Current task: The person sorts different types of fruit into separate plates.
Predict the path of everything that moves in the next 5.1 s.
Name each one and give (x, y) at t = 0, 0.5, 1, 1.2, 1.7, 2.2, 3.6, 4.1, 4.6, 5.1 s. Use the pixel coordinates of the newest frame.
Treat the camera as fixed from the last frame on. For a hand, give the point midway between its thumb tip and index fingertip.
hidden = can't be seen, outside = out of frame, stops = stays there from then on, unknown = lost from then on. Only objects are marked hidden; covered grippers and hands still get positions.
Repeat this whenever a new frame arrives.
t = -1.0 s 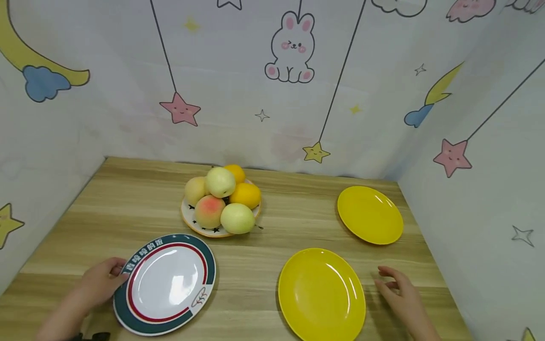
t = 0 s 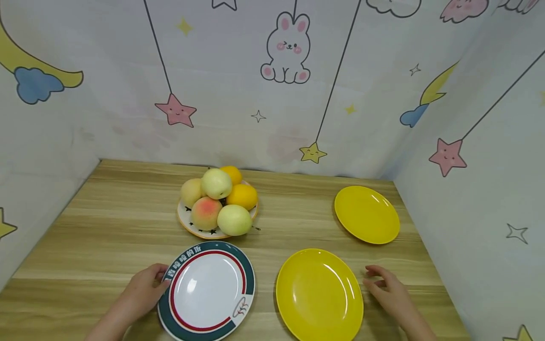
right hand: (357, 271) (347, 278) (346, 273) (347, 270) (344, 262) (343, 260) (338, 253) (347, 242) (389, 219) (387, 222)

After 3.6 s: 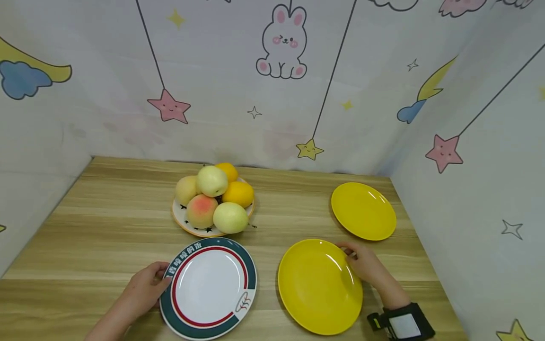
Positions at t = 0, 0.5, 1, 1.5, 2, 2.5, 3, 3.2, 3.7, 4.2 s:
small yellow plate: (364, 211) (364, 211) (364, 211) (358, 209) (328, 204) (315, 204) (307, 204) (305, 204) stops
right hand: (334, 250) (344, 240) (385, 216) (383, 219) (350, 212) (336, 213) (328, 212) stops

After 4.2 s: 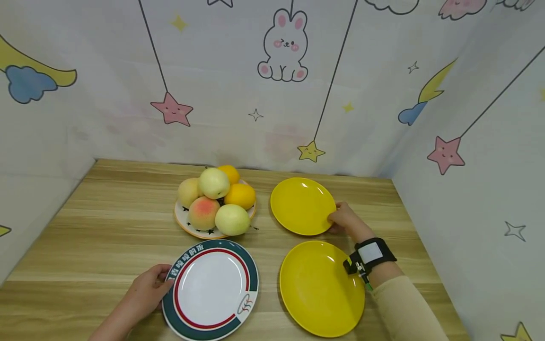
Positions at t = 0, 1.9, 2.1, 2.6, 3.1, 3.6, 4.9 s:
pale green pear: (215, 183) (215, 183) (215, 183) (215, 183) (215, 183) (215, 183) (214, 172)

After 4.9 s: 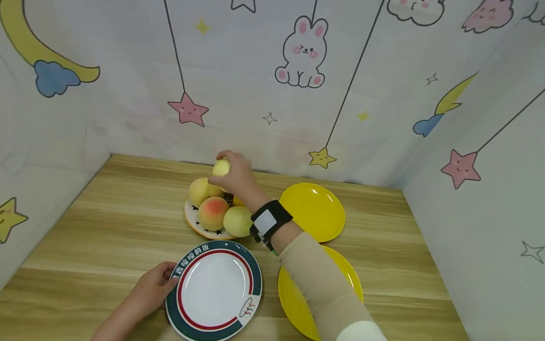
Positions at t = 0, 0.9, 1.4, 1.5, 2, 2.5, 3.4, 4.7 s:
pale green pear: (227, 172) (207, 208) (200, 227) (198, 232) (192, 254) (191, 287) (202, 297) (208, 302)
right hand: (210, 170) (189, 213) (181, 231) (179, 235) (173, 259) (171, 293) (182, 299) (180, 304)

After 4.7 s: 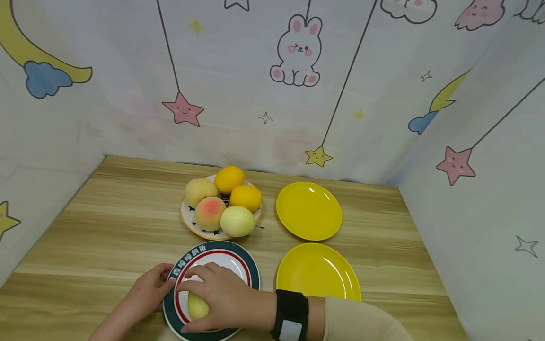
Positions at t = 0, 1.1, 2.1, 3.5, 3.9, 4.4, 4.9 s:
right hand: (177, 305) (197, 254) (210, 210) (214, 218) (217, 220) (219, 222) (217, 227)

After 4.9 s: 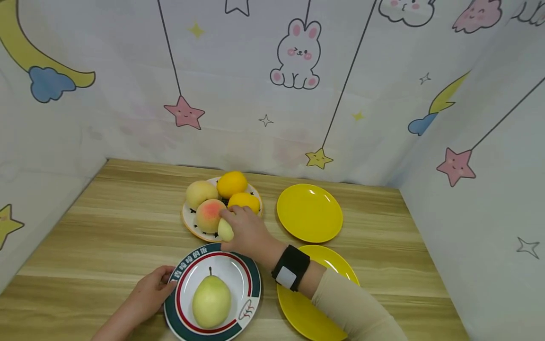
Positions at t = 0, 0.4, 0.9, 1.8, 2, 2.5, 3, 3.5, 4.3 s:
pale green pear: (234, 228) (232, 236) (231, 243) (231, 258) (231, 258) (226, 269) stops
right hand: (217, 228) (215, 236) (215, 243) (214, 259) (213, 260) (210, 271) (210, 271) (210, 271) (224, 251)

